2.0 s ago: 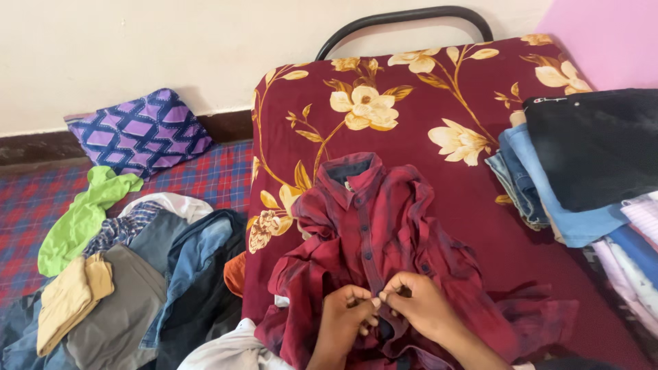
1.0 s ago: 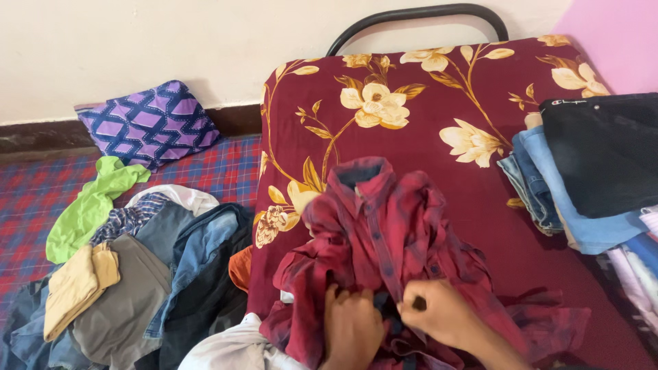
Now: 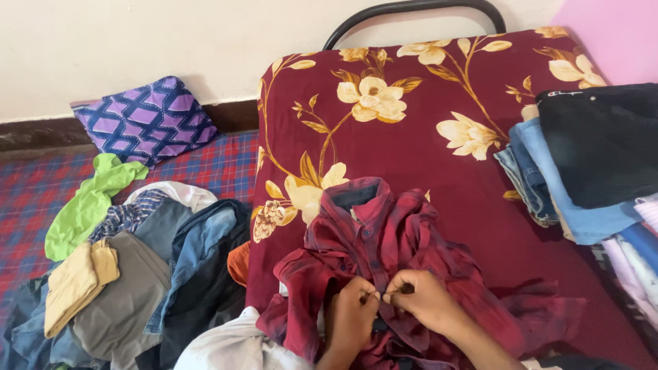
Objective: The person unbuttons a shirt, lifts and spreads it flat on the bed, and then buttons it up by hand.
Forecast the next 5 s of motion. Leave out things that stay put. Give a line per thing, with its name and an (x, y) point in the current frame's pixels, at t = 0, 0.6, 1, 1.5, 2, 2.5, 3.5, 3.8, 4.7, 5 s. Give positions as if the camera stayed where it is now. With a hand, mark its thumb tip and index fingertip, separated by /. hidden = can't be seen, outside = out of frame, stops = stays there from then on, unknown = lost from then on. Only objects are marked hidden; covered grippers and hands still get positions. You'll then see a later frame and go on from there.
red plaid button-up shirt: (386, 282) (382, 283) (384, 284) (385, 289) (386, 292) stops
left hand: (377, 294)/(373, 296) (377, 291)/(372, 291) (391, 305)/(381, 303) (380, 296)/(371, 301) (379, 288)/(380, 291) (379, 288)/(375, 292) (378, 284)/(378, 285) stops
right hand: (388, 298)/(391, 300) (389, 293)/(382, 296) (396, 301)/(390, 277) (398, 314)/(393, 309) (389, 284)/(391, 292) (386, 288)/(385, 292) (392, 287)/(396, 281) (391, 285)/(388, 284) stops

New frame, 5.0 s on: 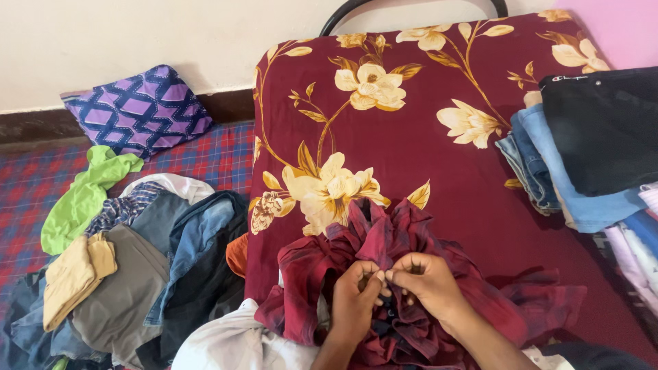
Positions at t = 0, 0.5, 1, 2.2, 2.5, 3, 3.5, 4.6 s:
left hand: (381, 274)/(382, 273) (381, 280)/(377, 276) (387, 282)/(383, 285) (384, 287)/(382, 274) (389, 287)/(387, 277) (395, 289)/(395, 273) (399, 299)/(402, 278) (378, 275)/(372, 285)
right hand: (391, 274)/(393, 278) (393, 272)/(392, 278) (394, 274)/(392, 280) (400, 270)/(389, 274) (392, 265)/(392, 276) (397, 261)/(400, 274) (403, 263)/(401, 257) (428, 253)/(419, 253)

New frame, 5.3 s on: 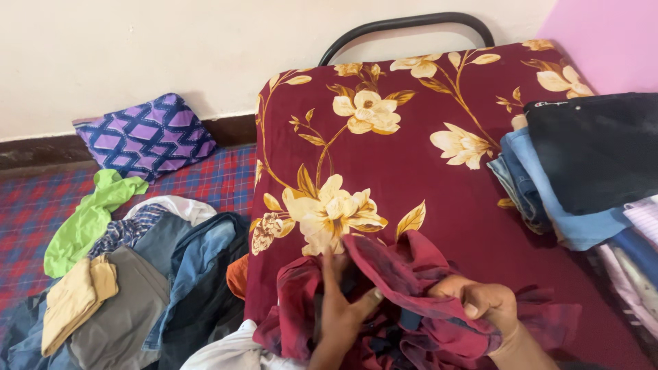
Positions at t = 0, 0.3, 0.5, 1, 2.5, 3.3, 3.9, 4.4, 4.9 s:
red plaid button-up shirt: (396, 308) (398, 312) (401, 312) (401, 314) (403, 311) (402, 315) (418, 308) (474, 250) (514, 181)
left hand: (380, 290)/(330, 247) (386, 298)/(384, 290) (371, 293)/(366, 273) (375, 296)/(374, 281) (373, 294)/(378, 287) (370, 294)/(373, 281) (283, 208)/(305, 197) (327, 180)/(286, 165) outside
right hand: (474, 307)/(437, 308) (483, 297)/(438, 295) (494, 268)/(451, 248) (492, 261)/(457, 241) (490, 256)/(460, 238) (496, 282)/(485, 266) (621, 348)/(636, 178) outside outside

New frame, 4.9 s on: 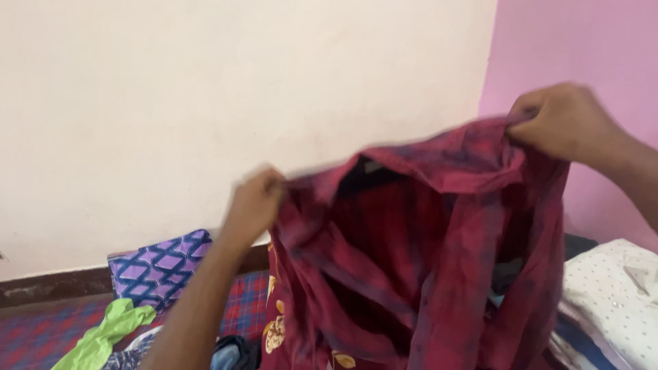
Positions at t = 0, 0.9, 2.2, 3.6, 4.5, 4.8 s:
red plaid button-up shirt: (419, 272) (406, 234) (382, 302) stops
left hand: (283, 186)/(284, 182) (252, 90)/(248, 91) (331, 360)/(316, 345) outside outside outside
right hand: (516, 128)/(517, 122) (578, 65)/(571, 59) outside/(437, 353) outside outside outside

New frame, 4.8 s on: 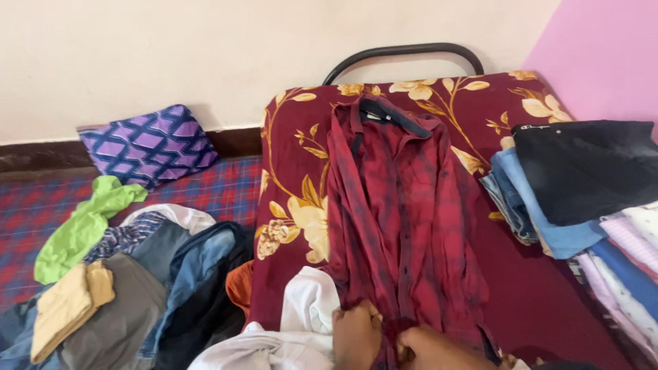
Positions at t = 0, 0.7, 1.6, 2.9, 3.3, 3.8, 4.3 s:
left hand: (380, 314)/(376, 318) (377, 321)/(376, 321) (381, 304)/(379, 302) stops
right hand: (401, 365)/(401, 354) (389, 321)/(392, 311) (390, 306)/(388, 309) (387, 304)/(386, 306) (387, 304)/(388, 305) (387, 305)/(389, 308) (387, 304)/(393, 302)

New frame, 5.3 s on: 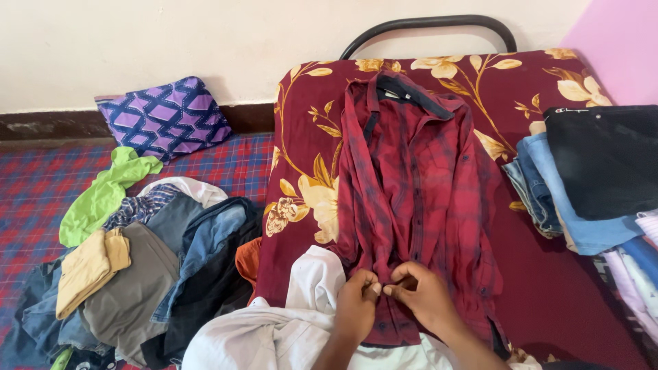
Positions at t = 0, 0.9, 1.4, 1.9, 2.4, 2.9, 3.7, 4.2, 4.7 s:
left hand: (377, 285)/(375, 285) (381, 287)/(378, 286) (385, 275)/(388, 274) (387, 278)/(389, 279) (386, 281)/(386, 277) (382, 286)/(383, 283) (387, 283)/(392, 282) (384, 284)/(388, 281) (389, 291)/(394, 292)
right hand: (386, 290)/(395, 281) (391, 287)/(395, 291) (395, 277)/(385, 280) (397, 277)/(386, 280) (399, 275)/(388, 279) (397, 283)/(388, 285) (402, 279)/(391, 280) (399, 279)/(389, 279) (483, 286)/(499, 292)

